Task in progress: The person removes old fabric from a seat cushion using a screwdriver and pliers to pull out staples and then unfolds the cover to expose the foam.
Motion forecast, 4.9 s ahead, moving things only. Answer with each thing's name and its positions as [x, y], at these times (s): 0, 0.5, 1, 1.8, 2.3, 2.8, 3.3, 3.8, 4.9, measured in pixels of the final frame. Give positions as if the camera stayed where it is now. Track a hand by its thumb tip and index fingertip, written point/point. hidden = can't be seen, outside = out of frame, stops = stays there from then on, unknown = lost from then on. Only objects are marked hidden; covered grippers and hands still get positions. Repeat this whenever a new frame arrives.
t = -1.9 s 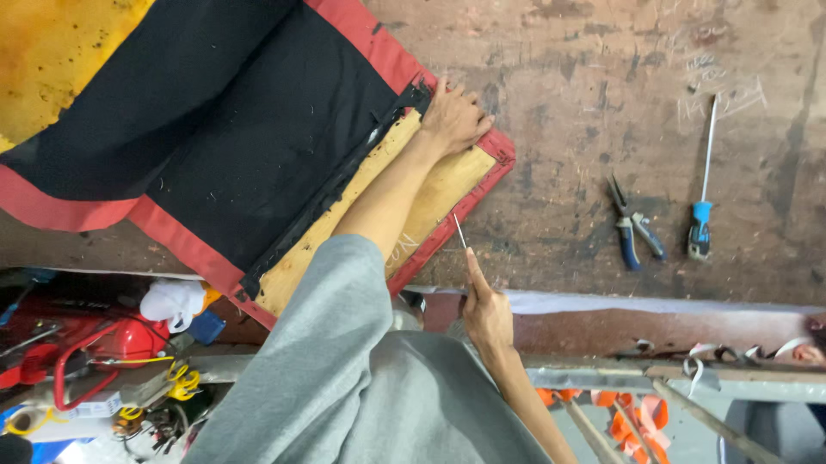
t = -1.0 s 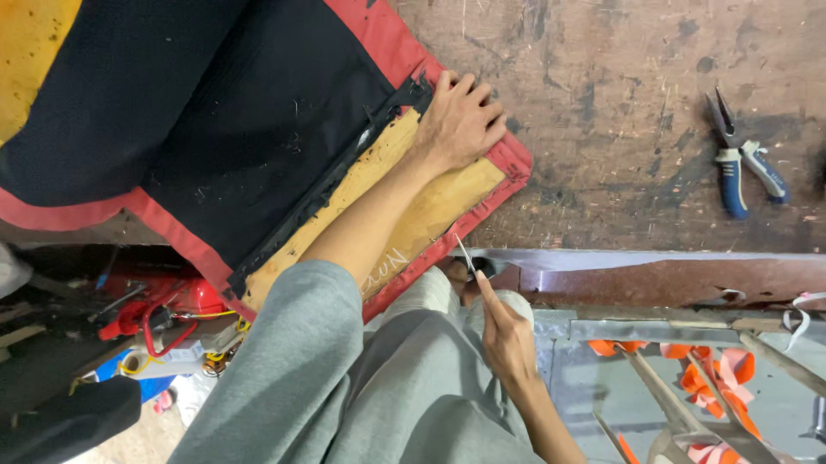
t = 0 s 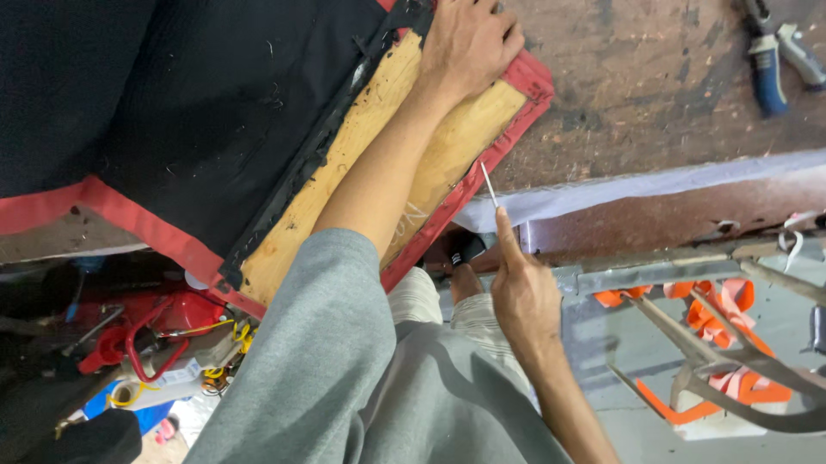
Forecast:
red and black seat cushion with wooden base: [239, 116] [241, 113] [243, 111] [238, 114] [232, 118] [245, 123] [245, 122] [240, 126] [225, 131]
black-handled screwdriver: [498, 209] [501, 203] [483, 199] [494, 211] [496, 208] [488, 205] [489, 197] [511, 202] [493, 200]
right hand: [507, 260]/[504, 208] [508, 264]/[505, 202] [481, 233]/[489, 204] [499, 267]/[499, 213] [504, 274]/[503, 214] [500, 234]/[492, 207] [507, 220]/[493, 196] [513, 232]/[510, 202] [509, 259]/[506, 196]

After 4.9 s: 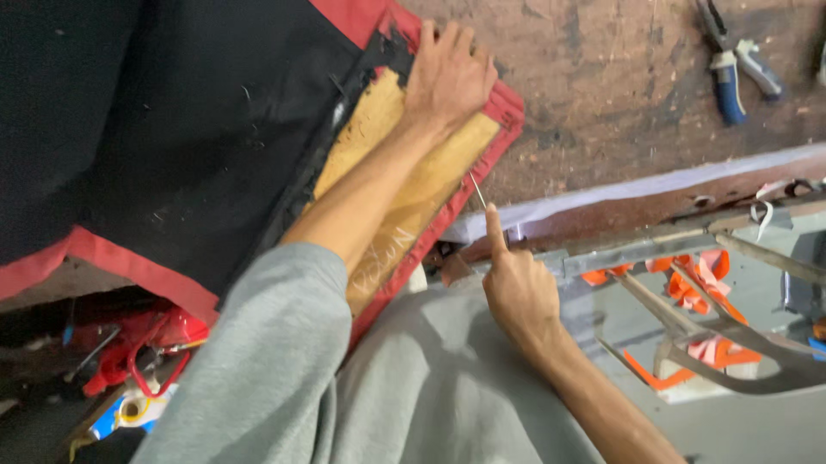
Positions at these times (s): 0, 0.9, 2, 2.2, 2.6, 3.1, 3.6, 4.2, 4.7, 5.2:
red and black seat cushion with wooden base: [230, 148] [239, 134] [242, 137] [240, 136] [242, 134] [240, 135] [244, 140] [244, 134] [239, 131] [238, 125]
black-handled screwdriver: [488, 208] [509, 219] [501, 200] [492, 201] [496, 209] [500, 211] [485, 208] [504, 203] [504, 200] [504, 189]
right hand: [505, 263]/[501, 203] [513, 256]/[515, 219] [511, 242]/[506, 201] [499, 227]/[497, 199] [500, 245]/[501, 209] [507, 258]/[509, 210] [485, 231]/[492, 199] [506, 235]/[510, 203] [512, 242]/[507, 197] [516, 244]/[511, 188]

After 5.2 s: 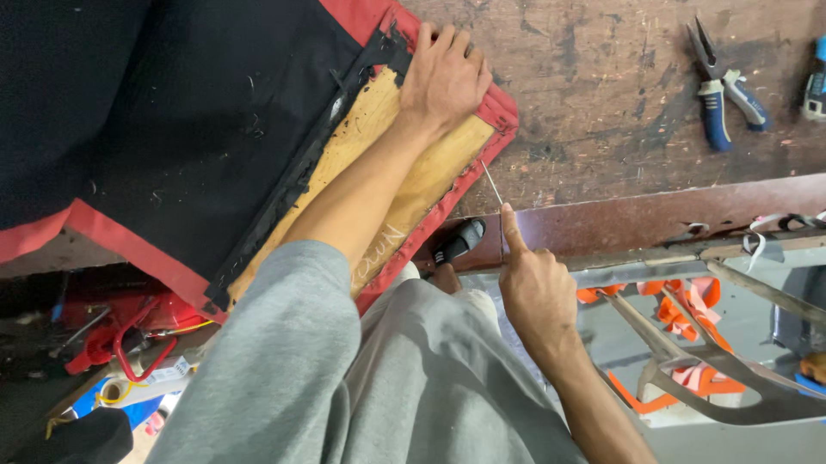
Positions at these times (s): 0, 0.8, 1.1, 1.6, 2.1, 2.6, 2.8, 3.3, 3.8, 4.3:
black-handled screwdriver: [503, 206] [500, 209] [507, 199] [507, 199] [499, 203] [507, 189] [492, 197] [485, 190] [489, 200] [490, 187]
right hand: [515, 262]/[510, 206] [505, 239]/[508, 205] [519, 247]/[515, 194] [517, 251]/[514, 196] [505, 248]/[507, 195] [512, 249]/[515, 190] [484, 255]/[505, 195] [481, 224]/[494, 189] [484, 234]/[495, 194] [490, 224]/[498, 186]

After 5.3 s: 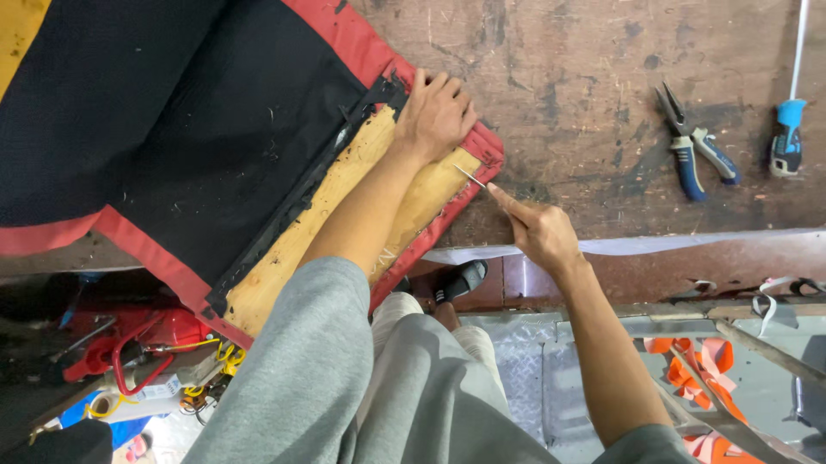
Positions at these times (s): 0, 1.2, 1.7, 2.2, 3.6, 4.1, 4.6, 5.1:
red and black seat cushion with wooden base: [248, 161] [243, 161] [247, 174] [233, 171] [248, 167] [246, 169] [247, 172] [250, 159]
black-handled screwdriver: [489, 188] [498, 204] [489, 215] [477, 236] [474, 240] [467, 225] [482, 245] [480, 238]
left hand: [475, 106]/[463, 106] [472, 114]/[458, 112] [467, 118]/[455, 121] [457, 142]/[446, 142] stops
right hand: [509, 213]/[488, 182] [512, 261]/[504, 208] [494, 250]/[496, 216] [490, 276]/[486, 237] [482, 268]/[481, 240] [479, 265]/[474, 222] [492, 277]/[490, 243] [490, 281]/[488, 237]

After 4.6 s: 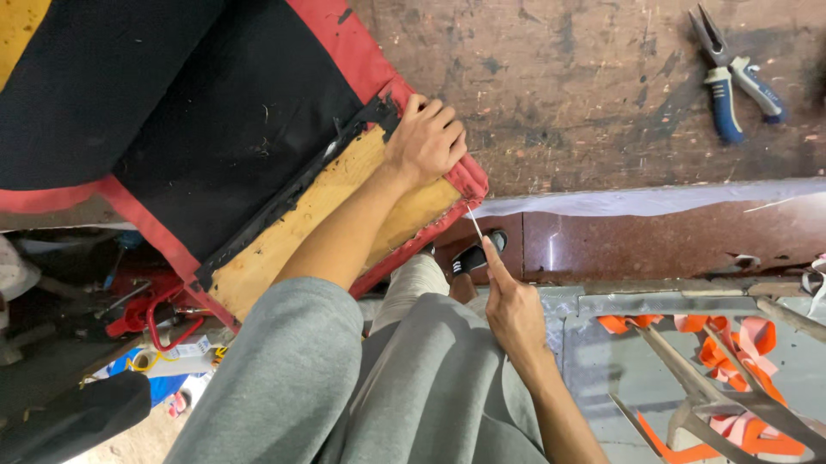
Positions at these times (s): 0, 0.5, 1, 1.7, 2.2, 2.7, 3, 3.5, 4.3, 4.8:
red and black seat cushion with wooden base: [245, 161] [248, 148] [246, 157] [238, 159] [243, 145] stops
black-handled screwdriver: [481, 238] [480, 231] [478, 218] [467, 213] [614, 94] [608, 111] stops
blue and gray needle-nose pliers: [727, 72] [727, 72] [727, 72] [727, 72] [727, 72] [718, 94] [547, 218] [455, 239] [436, 249] [439, 246]
right hand: [491, 273]/[489, 237] [489, 276]/[488, 231] [490, 237]/[481, 215] [473, 271]/[474, 208] [630, 124]/[626, 75] [719, 121]/[733, 111] [548, 238]/[552, 223] [499, 259]/[494, 221] [475, 272]/[475, 228] [457, 257]/[460, 247]

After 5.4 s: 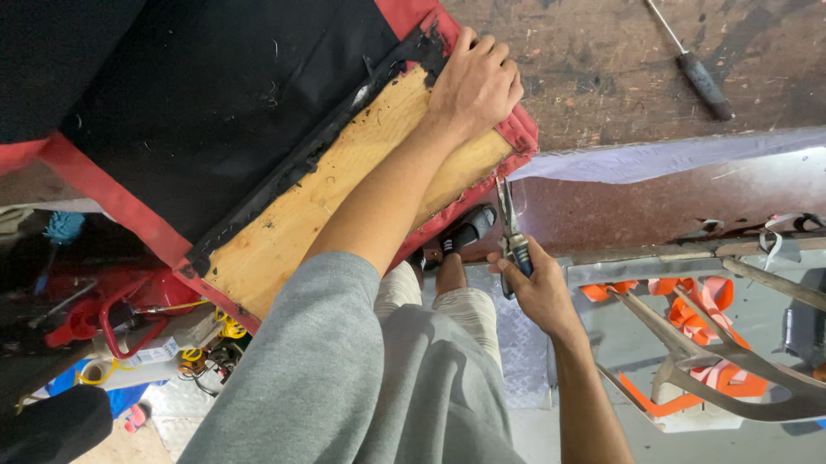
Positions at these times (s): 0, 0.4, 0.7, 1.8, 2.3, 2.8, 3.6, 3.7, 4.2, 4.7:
blue and gray needle-nose pliers: [512, 238] [521, 237] [527, 233] [510, 228] [564, 255] [504, 239] [491, 238] [482, 236] [636, 260] [485, 252]
right hand: [501, 262]/[501, 248] [506, 260]/[500, 239] [512, 258]/[507, 237] [490, 237]/[492, 241] [545, 254]/[542, 250] [494, 253]/[502, 229] [514, 247]/[496, 260] [504, 249]/[486, 260] [590, 279]/[596, 269] [481, 269]/[487, 244]

